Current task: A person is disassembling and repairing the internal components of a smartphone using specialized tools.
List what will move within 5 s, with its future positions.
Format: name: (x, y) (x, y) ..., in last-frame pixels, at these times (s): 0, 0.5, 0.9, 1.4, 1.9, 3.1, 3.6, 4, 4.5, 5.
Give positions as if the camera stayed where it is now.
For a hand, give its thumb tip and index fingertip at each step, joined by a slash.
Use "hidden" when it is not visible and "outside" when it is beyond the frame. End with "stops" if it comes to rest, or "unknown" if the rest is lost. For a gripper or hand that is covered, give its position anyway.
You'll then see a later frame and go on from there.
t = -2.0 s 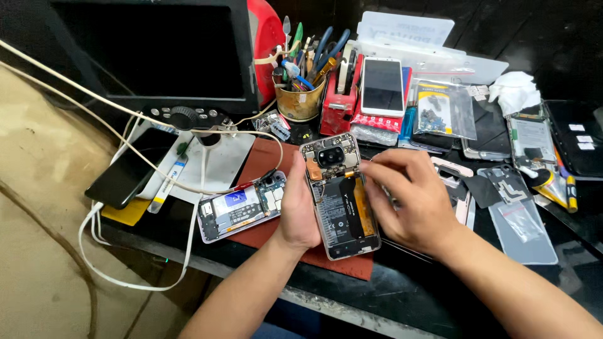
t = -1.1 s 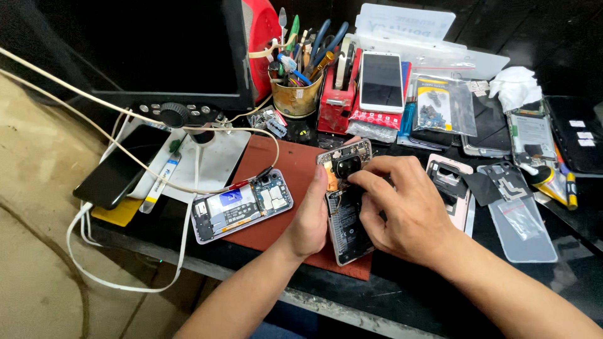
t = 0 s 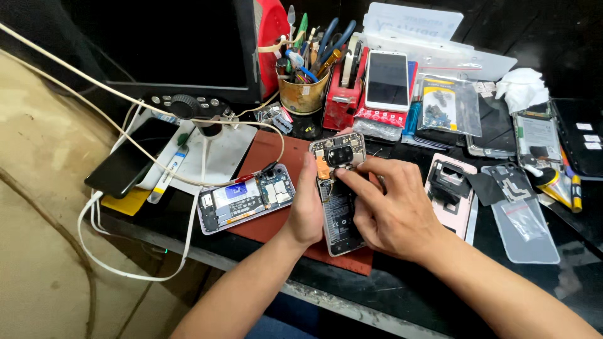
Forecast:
opened smartphone with black battery and orange flex cable: (343, 194) (329, 178) (333, 169) (332, 172) (335, 172) (338, 164) (353, 153) (352, 153) (337, 142) (339, 145)
small black speaker cover module: (349, 245) (344, 227) (340, 217) (340, 217) (341, 219) (346, 216) (356, 207) (357, 208) (348, 196) (348, 199)
left hand: (302, 147)/(358, 141) (289, 145)/(343, 141) (332, 158)/(329, 131) (338, 160)/(330, 132) (346, 163)/(332, 131) (343, 155)/(327, 128) (357, 174)/(350, 133) (354, 176)/(345, 133) (323, 145)/(348, 129) (310, 142)/(359, 133)
right hand: (361, 197)/(341, 174) (349, 188)/(345, 177) (349, 186)/(343, 183) (350, 189)/(345, 187) (349, 190)/(345, 189) (350, 181)/(344, 176) (381, 157)/(357, 154) (380, 159)/(356, 154) (426, 168)/(424, 167) (394, 196)/(400, 186)

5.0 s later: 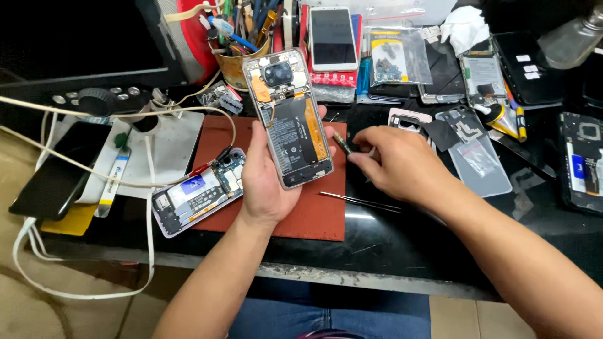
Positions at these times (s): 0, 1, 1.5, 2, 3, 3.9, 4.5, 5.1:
opened smartphone with black battery and orange flex cable: (287, 119) (287, 124) (287, 124) (291, 126) (293, 128) stops
long metal tweezers: (362, 202) (404, 169) (401, 187) (406, 170) (403, 155) (387, 146) (377, 152) (389, 153)
small black speaker cover module: (307, 174) (306, 185) (307, 185) (306, 187) (308, 189) (306, 192) (307, 192) (312, 188)
left hand: (254, 121)/(306, 101) (249, 128)/(317, 113) (251, 128)/(318, 113) (249, 126)/(322, 117) (252, 127)/(319, 114) (254, 128)/(321, 119) (260, 127)/(320, 118) (280, 133)/(303, 115)
right hand: (355, 160)/(359, 149) (379, 177)/(394, 169) (366, 188)/(374, 185) (381, 175)/(398, 169) (371, 169)/(391, 153) (366, 156)/(381, 144) (365, 155)/(372, 148) (393, 139)/(384, 149)

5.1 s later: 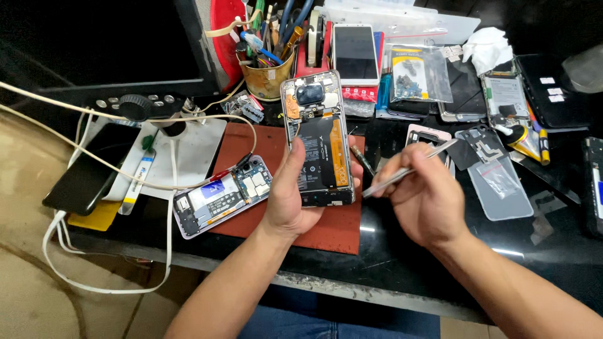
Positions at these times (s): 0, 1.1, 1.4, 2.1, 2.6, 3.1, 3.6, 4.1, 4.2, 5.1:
opened smartphone with black battery and orange flex cable: (318, 139) (312, 139) (320, 144) (324, 145) (355, 161) (363, 164) (368, 167) stops
long metal tweezers: (409, 169) (376, 239) (363, 229) (363, 234) (413, 203) (413, 198) (404, 198) (401, 200) (400, 201) (391, 201)
small black speaker cover module: (326, 198) (346, 238) stops
left hand: (302, 142)/(325, 126) (279, 139)/(342, 127) (291, 142)/(348, 130) (295, 144)/(350, 131) (379, 189)/(372, 146) (369, 190)/(366, 158) (371, 189)/(370, 159) (373, 191)/(372, 161) (374, 191)/(373, 161) (375, 186)/(372, 150)
right hand: (412, 155)/(403, 164) (359, 241)/(364, 218) (356, 203)/(350, 189) (367, 203)/(351, 191) (392, 176)/(396, 154) (392, 170)/(393, 150) (389, 173)/(389, 149) (391, 175)/(389, 150) (394, 173)/(390, 150) (394, 167)/(387, 150)

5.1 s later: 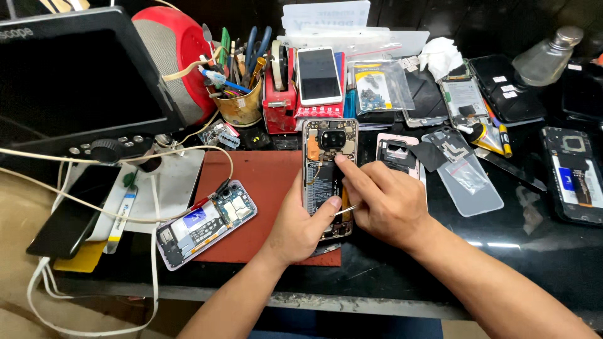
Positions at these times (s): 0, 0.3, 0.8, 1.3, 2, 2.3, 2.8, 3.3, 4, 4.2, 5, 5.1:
opened smartphone with black battery and orange flex cable: (329, 179) (330, 179) (329, 178) (325, 179) (330, 181) (330, 182) (330, 183) (325, 181) (326, 180) (325, 181) (330, 207) (333, 204)
long metal tweezers: (352, 209) (348, 210) (350, 213) (382, 200) (377, 208) (375, 209) (362, 212) (382, 208) (381, 210) (383, 197) (403, 166) (405, 162)
left hand: (337, 196)/(332, 163) (337, 197)/(333, 167) (337, 197)/(332, 167) (349, 205)/(342, 167) (343, 207)/(339, 173) (341, 205)/(338, 175) (340, 207)/(340, 176) (350, 209)/(345, 173) (349, 208)/(346, 173) (342, 206)/(335, 166) (318, 190)/(305, 158) (318, 189)/(301, 158)
right hand: (351, 177)/(342, 162) (351, 178)/(340, 161) (353, 180)/(340, 163) (363, 171)/(364, 153) (362, 172)/(359, 157) (363, 171)/(359, 159) (364, 169)/(354, 160) (362, 169)/(360, 154) (366, 170)/(360, 154) (360, 179)/(351, 164) (351, 194)/(343, 187) (354, 190)/(343, 181)

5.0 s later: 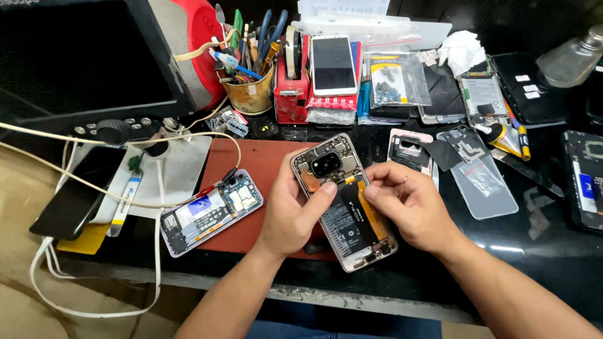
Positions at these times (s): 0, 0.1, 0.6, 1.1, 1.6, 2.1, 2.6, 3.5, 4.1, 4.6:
opened smartphone with black battery and orange flex cable: (343, 202) (346, 199) (320, 177) (318, 178) (320, 180) (341, 205) (350, 161) (428, 105) (305, 181) (300, 184)
long metal tweezers: (422, 163) (424, 160) (438, 141) (411, 155) (375, 149) (395, 183) (428, 145) (512, 114) (354, 173) (422, 126)
small black speaker cover module: (318, 249) (318, 249) (318, 249) (318, 249) (318, 249) (318, 249) (318, 249) (435, 192) (393, 193) (393, 193)
left hand: (333, 184)/(320, 150) (333, 183)/(315, 150) (306, 164)/(289, 137) (298, 176)/(296, 135) (295, 167)/(289, 130) (311, 176)/(308, 147) (276, 152)/(279, 147) (412, 187)/(408, 166) (299, 151)/(284, 127) (281, 162)/(283, 132)
right hand: (365, 190)/(356, 182) (368, 186)/(357, 176) (455, 127)/(426, 133) (390, 159)/(398, 154) (371, 171)/(362, 165) (372, 195)/(370, 203) (399, 153)/(389, 156) (476, 107)/(456, 127) (350, 187)/(342, 184) (413, 122)/(395, 127)

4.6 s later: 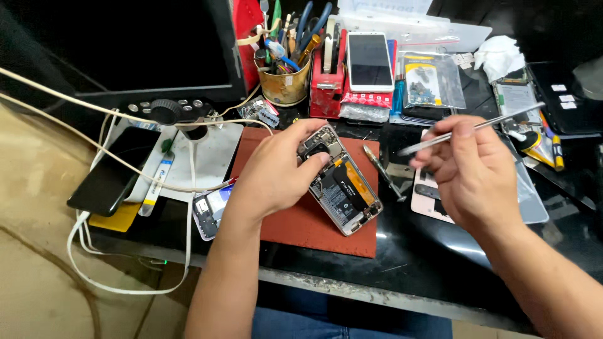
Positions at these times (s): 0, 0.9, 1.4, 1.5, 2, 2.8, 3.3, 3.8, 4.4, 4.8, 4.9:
opened smartphone with black battery and orange flex cable: (339, 179) (334, 182) (334, 181) (335, 180) (338, 182) (338, 183) (340, 183) (339, 186) (339, 188) (345, 178) (355, 154)
long metal tweezers: (471, 129) (393, 183) (389, 184) (390, 182) (393, 182) (394, 192) (396, 193) (395, 202) (427, 162) (377, 157) (404, 141)
left hand: (323, 156)/(325, 126) (323, 149)/(327, 123) (322, 149)/(326, 122) (322, 149)/(327, 121) (326, 152)/(329, 123) (333, 159)/(326, 134) (328, 160)/(331, 130) (332, 161)/(324, 139) (330, 155)/(333, 129) (309, 135)/(305, 92) (315, 131)/(316, 101)
right hand: (462, 124)/(440, 129) (351, 170)/(359, 170) (353, 169)/(358, 171) (353, 169)/(358, 171) (355, 166)/(359, 171) (355, 174)/(357, 178) (357, 174)/(361, 178) (359, 188)/(362, 181) (399, 160)/(383, 160) (352, 175)/(348, 183) (372, 154)/(363, 155)

